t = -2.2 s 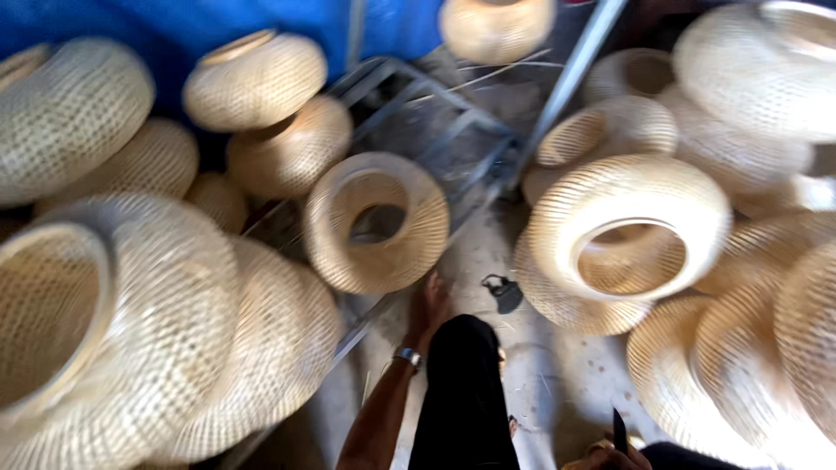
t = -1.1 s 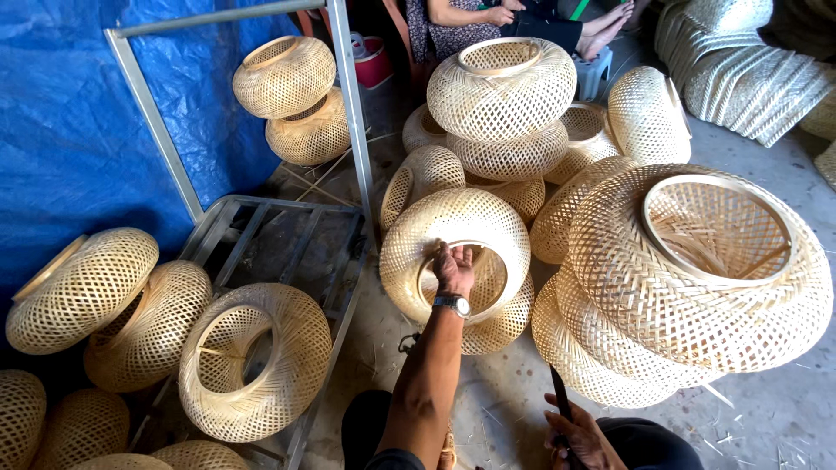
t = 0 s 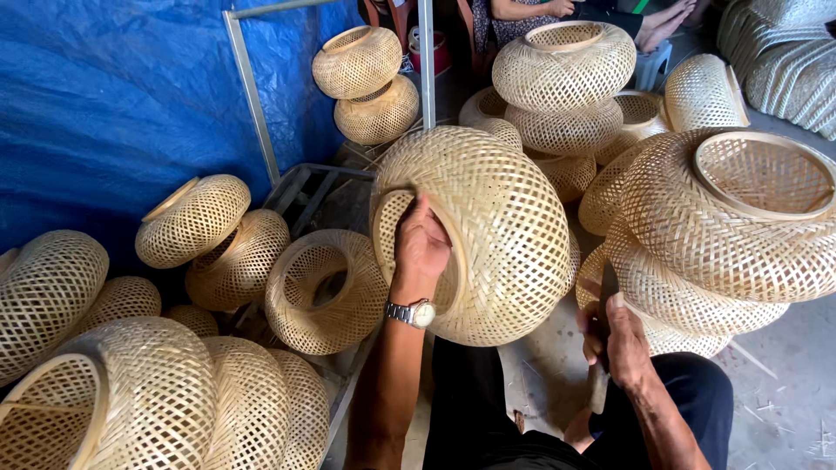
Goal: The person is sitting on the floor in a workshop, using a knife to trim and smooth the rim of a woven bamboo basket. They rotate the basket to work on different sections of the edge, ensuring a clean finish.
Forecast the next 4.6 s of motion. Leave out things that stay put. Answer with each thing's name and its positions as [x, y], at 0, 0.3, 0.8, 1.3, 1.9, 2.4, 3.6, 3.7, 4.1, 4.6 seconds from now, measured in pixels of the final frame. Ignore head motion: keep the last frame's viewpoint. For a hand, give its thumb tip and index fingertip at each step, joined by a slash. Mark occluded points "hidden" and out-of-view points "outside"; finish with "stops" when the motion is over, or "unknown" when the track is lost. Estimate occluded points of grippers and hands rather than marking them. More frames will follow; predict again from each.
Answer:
round woven bamboo basket: [470, 235] [468, 257] [493, 251] [490, 253] [461, 255] [470, 280] [436, 260] [435, 259] [433, 255] [453, 271]
knife with wooden handle: [605, 334] [601, 364] [598, 350] [652, 365] [603, 359] [568, 310] [601, 375] [596, 392] [589, 411] [591, 343]
left hand: [419, 196]/[433, 187] [395, 208]/[411, 200] [402, 205]/[420, 196] [400, 205]/[417, 199] [391, 216]/[408, 207] [407, 216]/[421, 211] [408, 214]/[408, 210] [406, 214]/[408, 209] [408, 215]/[414, 206] [419, 234]/[429, 213]
right hand: [618, 298]/[587, 293] [596, 338]/[574, 323] [579, 346]/[595, 285] [648, 305]/[644, 273] [571, 328]/[568, 319] [520, 338]/[508, 298] [577, 329]/[566, 327] [574, 347]/[562, 345] [568, 363]/[558, 361] [524, 342]/[574, 296]

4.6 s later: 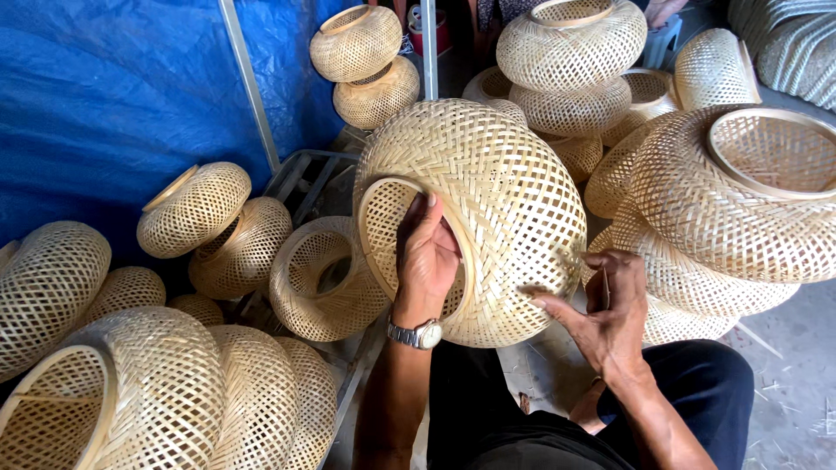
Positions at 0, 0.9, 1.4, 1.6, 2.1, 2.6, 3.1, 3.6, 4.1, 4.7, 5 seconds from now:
round woven bamboo basket: [470, 222] [476, 220] [481, 235] [473, 238] [477, 242] [494, 251] [467, 241] [474, 221] [472, 228] stops
knife with wooden handle: [602, 303] [603, 340] [632, 346] [644, 348] [649, 349] [635, 348] [651, 339] [616, 325] [586, 313] [576, 334] [600, 313]
left hand: [431, 201]/[440, 181] [428, 211]/[437, 179] [425, 205]/[435, 184] [425, 199]/[433, 185] [436, 197]/[444, 185] [447, 196]/[452, 192] [441, 194]/[447, 186] [448, 205]/[455, 184] [451, 228]/[457, 205] [496, 271]/[438, 225] [474, 271]/[430, 220]
right hand: [536, 304]/[585, 259] [555, 311]/[594, 269] [614, 316]/[612, 258] [586, 344]/[584, 280] [570, 342]/[546, 296] [573, 317]/[560, 283] [627, 286]/[624, 288] [580, 281]/[587, 258] [539, 292]/[569, 235] [521, 313]/[574, 255] [554, 303]/[571, 264]

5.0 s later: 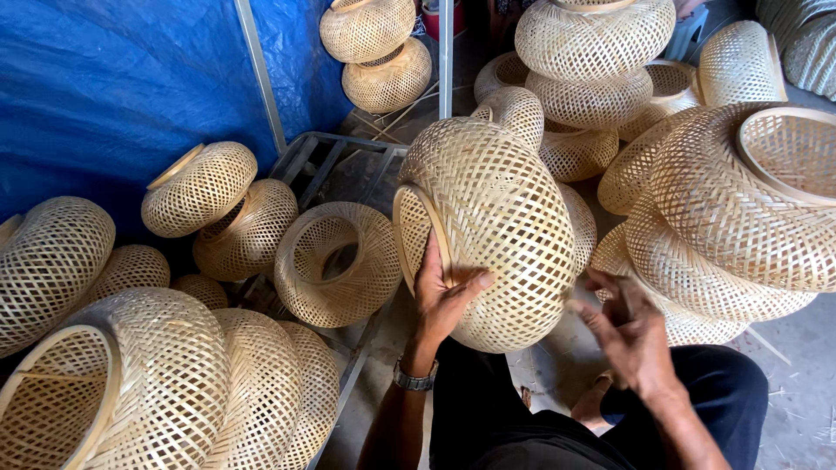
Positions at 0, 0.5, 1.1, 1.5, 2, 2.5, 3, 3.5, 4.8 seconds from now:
round woven bamboo basket: [486, 234] [481, 241] [495, 255] [511, 238] [511, 244] [510, 249] [513, 245] [502, 245] [499, 241]
knife with wooden handle: [617, 326] [592, 290] [610, 327] [624, 321] [612, 299] [605, 299] [612, 316] [594, 320] [593, 320]
left hand: [486, 276]/[442, 220] [466, 282]/[434, 223] [404, 230]/[442, 219] [452, 207]/[465, 201] [472, 207]/[483, 201] [472, 208]/[483, 203] [474, 218]/[483, 207] [472, 226]/[480, 211] [457, 236]/[464, 221]
right hand: [568, 313]/[587, 273] [545, 304]/[548, 263] [550, 328]/[586, 239] [564, 315]/[595, 258] [561, 321]/[550, 294] [556, 325]/[544, 293] [569, 309]/[569, 299] [552, 311]/[563, 289] [554, 306]/[561, 287]

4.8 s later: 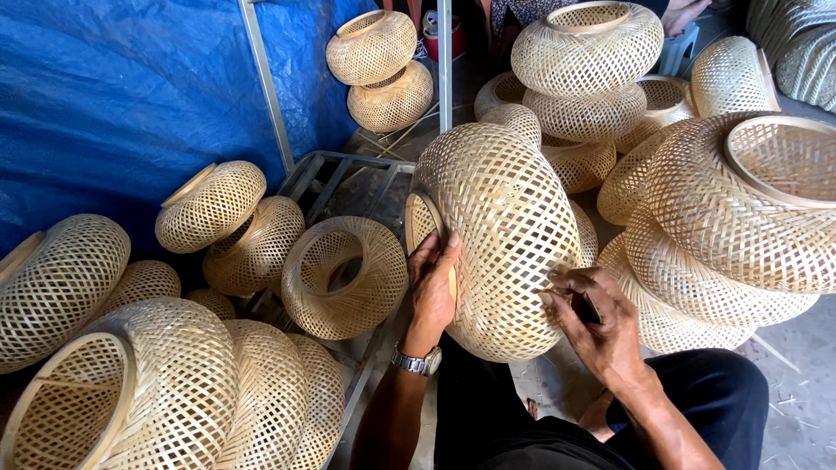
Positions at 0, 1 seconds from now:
knife with wooden handle: [585, 313] [598, 333]
left hand: [454, 238]/[461, 224] [462, 265]/[457, 243]
right hand: [548, 302]/[553, 284] [550, 309]/[575, 259]

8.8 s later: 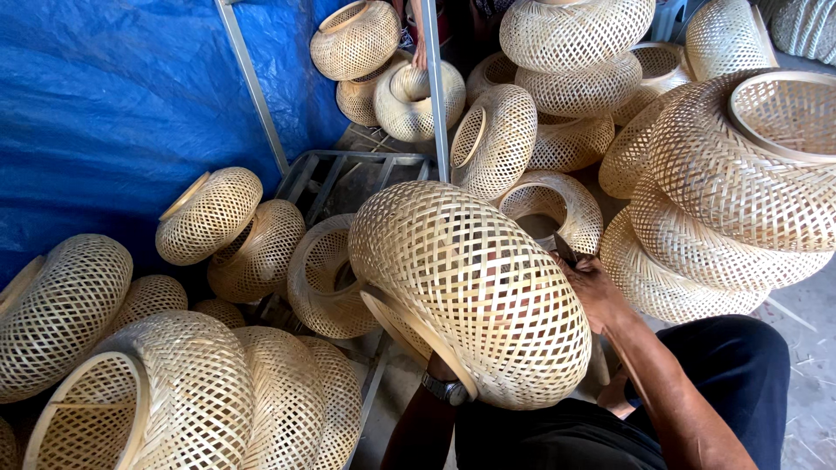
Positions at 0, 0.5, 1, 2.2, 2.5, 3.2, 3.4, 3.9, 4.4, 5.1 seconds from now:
round woven bamboo basket: [470, 294] [482, 269] [528, 228] [554, 207] [550, 206] [555, 214] stops
knife with wooden handle: [579, 290] [597, 297] [638, 288] [663, 270] [687, 263] [693, 276] [677, 278] [684, 276] [674, 279] [669, 288]
right hand: [543, 300]/[538, 261] [572, 252]/[556, 256] [625, 232]/[607, 247] [624, 278]/[607, 247] [628, 284]/[612, 249] [624, 296]/[624, 253] [624, 294]/[619, 256] [609, 292]/[605, 262] [621, 294]/[609, 259] [610, 305]/[608, 265]

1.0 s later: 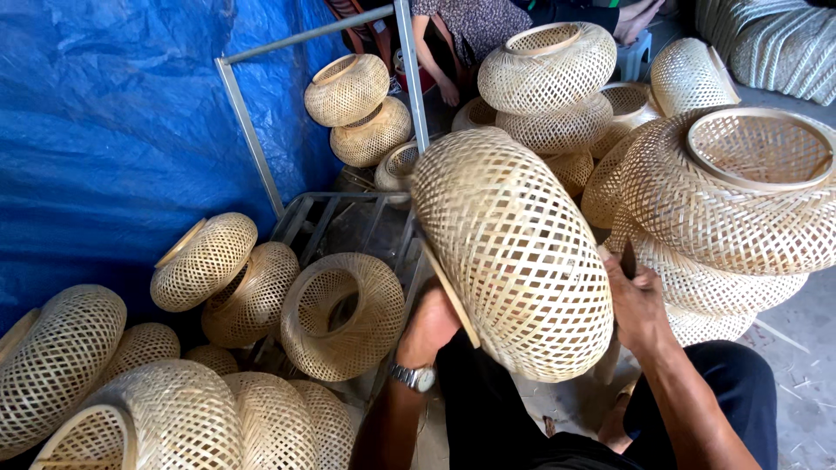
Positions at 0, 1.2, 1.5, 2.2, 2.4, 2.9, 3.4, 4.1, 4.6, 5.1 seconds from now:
round woven bamboo basket: [511, 253] [529, 233] [525, 232] [530, 240] [531, 242] [530, 243] [531, 240] [532, 238] [535, 240] [526, 229]
knife with wooden handle: [618, 307] [632, 289] [653, 282] [659, 294] [645, 296] [652, 294] [645, 297] [641, 306] [668, 350] [657, 355]
left hand: [455, 269]/[479, 262] [489, 210]/[485, 224] [498, 199]/[494, 217] [510, 202]/[509, 208] [509, 201]/[509, 211] [521, 200]/[520, 206] [522, 199]/[515, 207] [532, 201]/[519, 217] [488, 215]/[480, 238] [483, 229]/[484, 228]
right hand: [602, 253]/[587, 268] [598, 298]/[579, 269] [602, 304]/[584, 271] [600, 315]/[595, 275] [599, 313]/[591, 277] [585, 313]/[579, 284] [598, 314]/[584, 281] [588, 324]/[583, 286] [653, 293]/[641, 283] [630, 319]/[619, 309]

